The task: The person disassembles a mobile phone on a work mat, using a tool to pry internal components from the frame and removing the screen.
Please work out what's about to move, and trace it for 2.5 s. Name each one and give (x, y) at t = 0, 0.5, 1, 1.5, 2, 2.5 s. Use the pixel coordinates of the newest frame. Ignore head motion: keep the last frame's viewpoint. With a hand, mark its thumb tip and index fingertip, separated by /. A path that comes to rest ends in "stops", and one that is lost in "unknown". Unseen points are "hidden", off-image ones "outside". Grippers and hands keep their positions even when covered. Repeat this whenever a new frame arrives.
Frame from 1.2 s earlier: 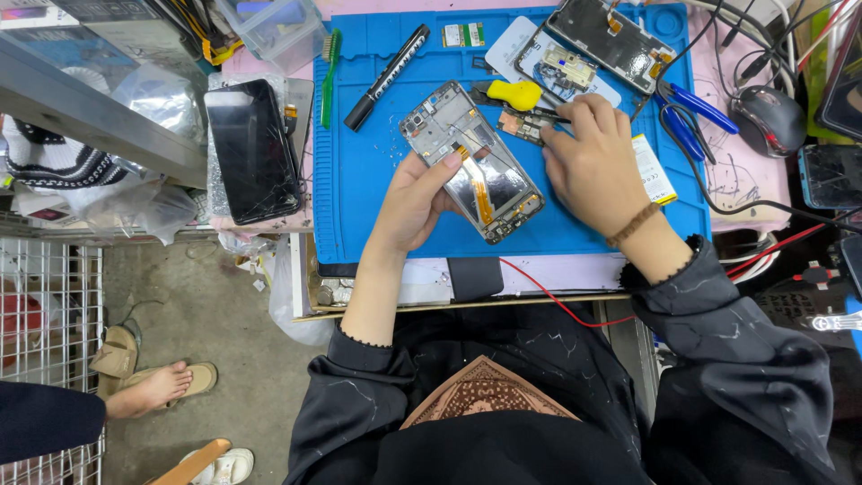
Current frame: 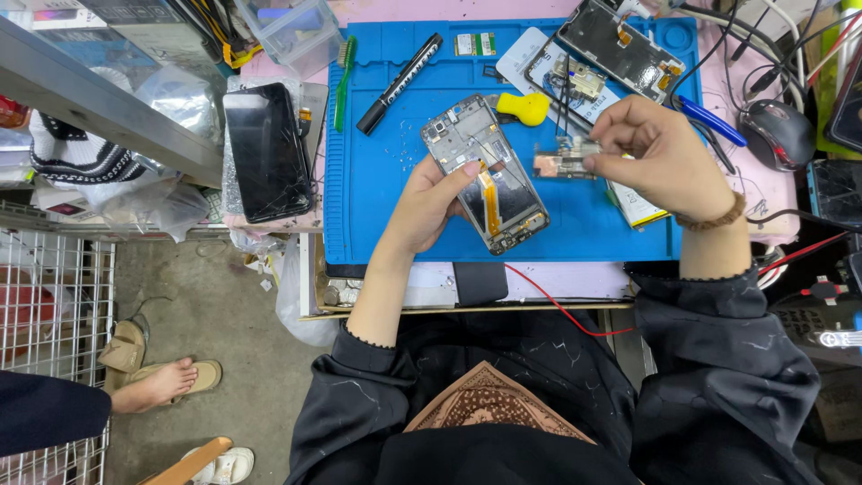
opened phone frame with orange flex cable: (485, 175) (493, 165) (498, 165) (515, 178) (520, 152) (521, 155)
phone motherboard with copper patch: (567, 160) (524, 67) (512, 108) (514, 125) (510, 117) (511, 117)
left hand: (472, 165)/(483, 143) (486, 126)/(504, 117) (483, 131)/(501, 122) (501, 161)/(505, 113) (501, 153)/(499, 97) (502, 153)/(512, 110)
right hand: (588, 161)/(592, 138) (552, 71)/(557, 44) (543, 96)/(544, 79) (535, 99)/(531, 87) (535, 102)/(534, 78) (529, 111)/(528, 84)

